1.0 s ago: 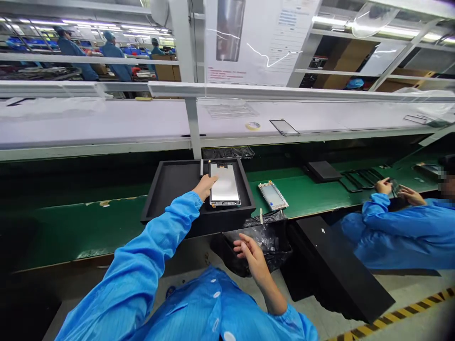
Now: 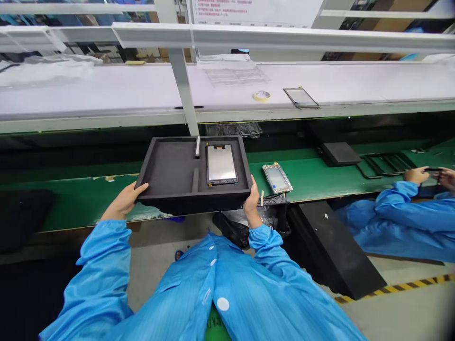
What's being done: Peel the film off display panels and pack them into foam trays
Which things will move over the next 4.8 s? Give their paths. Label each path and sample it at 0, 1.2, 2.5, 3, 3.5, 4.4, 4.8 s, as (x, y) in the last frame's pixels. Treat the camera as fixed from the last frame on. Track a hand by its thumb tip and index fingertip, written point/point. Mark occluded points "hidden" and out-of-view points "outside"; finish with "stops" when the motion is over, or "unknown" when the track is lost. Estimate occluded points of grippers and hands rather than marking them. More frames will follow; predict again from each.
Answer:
clear touchscreen glass: hidden hidden (275, 201) (275, 207) (281, 236) (262, 250) (222, 247)
clear protective film: hidden hidden (276, 201) (276, 207) (328, 184) hidden hidden
clear protective film: hidden hidden hidden hidden hidden (266, 250) (267, 239)
left hand: (150, 183)/(151, 183) (134, 210)/(135, 200) (268, 199)/(274, 200) (268, 211)/(272, 205) (276, 247)/(273, 233) (260, 257)/(255, 246) (232, 256)/(228, 255)
right hand: (256, 186)/(251, 175) (259, 212)/(260, 207) (288, 210)/(279, 203) (280, 230)/(280, 231) (352, 189)/(351, 188) (289, 255)/(284, 250) (279, 232)/(276, 234)

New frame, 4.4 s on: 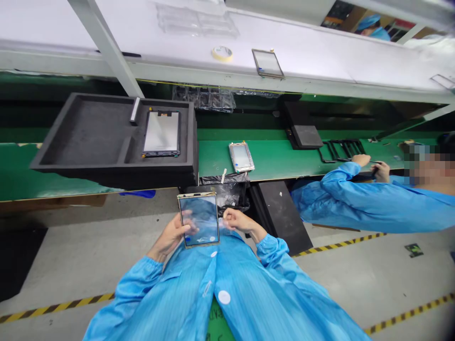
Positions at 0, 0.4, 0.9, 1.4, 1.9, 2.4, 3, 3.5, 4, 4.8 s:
clear touchscreen glass: (199, 220) (166, 216) (188, 220) (206, 222) (238, 187) (282, 59) (271, 62) stops
clear touchscreen glass: (241, 156) (241, 156) (241, 156) (241, 156) (241, 156) (241, 156) (241, 156) (241, 156) (242, 155) (229, 178)
clear protective film: (201, 220) (217, 210) (209, 197) (208, 196) hidden hidden hidden hidden hidden hidden
left hand: (191, 226)/(193, 216) (170, 225)/(171, 224) unknown
right hand: (224, 224)/(224, 219) (230, 205)/(229, 206) (214, 191)/(213, 190) (220, 195)/(219, 197) (253, 191)/(254, 181) (290, 67)/(293, 62) (283, 69)/(284, 64) (248, 168)/(240, 162) (243, 168)/(238, 161) (229, 206)/(224, 190)

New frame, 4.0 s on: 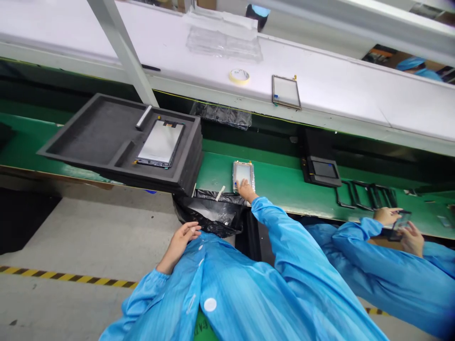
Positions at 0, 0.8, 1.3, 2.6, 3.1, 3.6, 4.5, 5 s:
clear touchscreen glass: (244, 176) (217, 201) (207, 222) (186, 240) (188, 241) (185, 238) (157, 242) (180, 233)
clear protective film: hidden (217, 201) (211, 212) hidden hidden hidden hidden hidden
left hand: (196, 226)/(198, 224) (209, 198)/(218, 196) (200, 231)/(210, 212) (177, 242)/(189, 234) (180, 247)/(184, 241) (185, 241)/(187, 239) (158, 248)/(159, 248) unknown
right hand: (241, 190)/(238, 181) (208, 233)/(208, 213) (206, 222)/(209, 225) unknown

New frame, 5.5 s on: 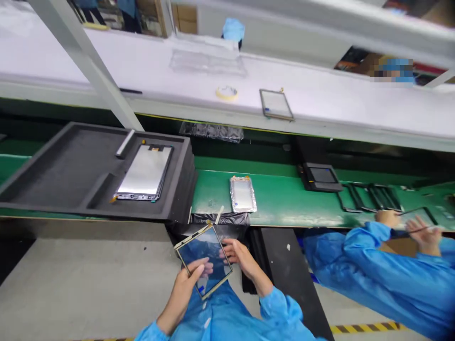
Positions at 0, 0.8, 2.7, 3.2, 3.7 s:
clear touchscreen glass: (204, 260) (278, 101) stops
left hand: (204, 264)/(208, 260) (213, 243)/(215, 237) (184, 268)/(187, 263) (127, 278)/(140, 271) outside
right hand: (229, 242)/(222, 241) (288, 106)/(289, 107) unknown

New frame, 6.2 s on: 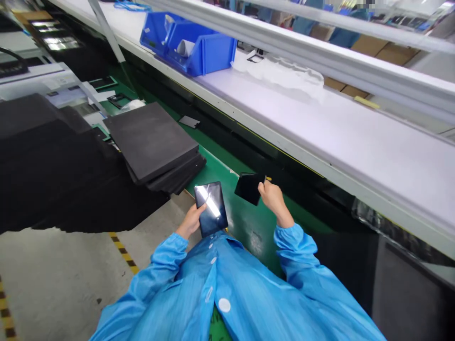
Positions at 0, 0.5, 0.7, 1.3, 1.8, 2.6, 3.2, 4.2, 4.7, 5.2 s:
black display panel with silver back: (211, 208) (212, 239) (225, 280) hidden hidden hidden hidden hidden hidden hidden
black display panel with silver back: (250, 188) (244, 237) (242, 269) (260, 301) (335, 282) (358, 280) (407, 318) hidden hidden hidden
black display panel with silver back: (189, 121) (189, 121) (189, 121) (189, 121) (189, 121) (189, 121) (189, 121) (189, 121) (223, 146) (233, 156)
left hand: (208, 204)/(208, 203) (213, 237)/(214, 227) (230, 267)/(233, 260) (273, 310)/(271, 299) (402, 335)/(389, 319) (415, 319)/(398, 280) outside/(424, 327) (179, 229)/(183, 229) (193, 189)/(191, 193) (190, 216)/(191, 219)
right hand: (259, 184)/(261, 188) (255, 240)/(253, 213) (243, 250)/(239, 254) (318, 335)/(307, 299) outside outside outside (225, 168)/(221, 162) (223, 147)/(220, 141) (239, 156)/(239, 154)

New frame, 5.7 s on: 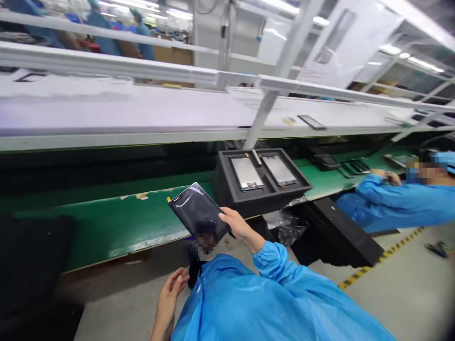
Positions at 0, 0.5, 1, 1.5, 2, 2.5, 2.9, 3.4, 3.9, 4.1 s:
clear touchscreen glass: (299, 182) (299, 182) (299, 182) (299, 182) (299, 182) (299, 182) (299, 182) (300, 182) (312, 192) (315, 211)
black display panel with silver back: (199, 216) (290, 169) (283, 170) (281, 167) (281, 172) stops
left hand: (182, 274)/(182, 270) (245, 243)/(238, 240) (280, 179)/(272, 172) (282, 182)/(274, 177) (303, 225)/(299, 223) (306, 229)/(294, 232) (311, 230)/(299, 232) (301, 231)/(290, 236) (306, 216)/(298, 219) (315, 213)/(309, 217)
right hand: (217, 215)/(213, 213) (299, 169)/(296, 173) (290, 178)/(286, 172) (284, 183)/(282, 175) (311, 210)/(308, 205) (300, 194)/(298, 189) (296, 192)/(292, 190) (298, 189)/(296, 186) (315, 204)/(311, 205) (318, 226)/(312, 222)

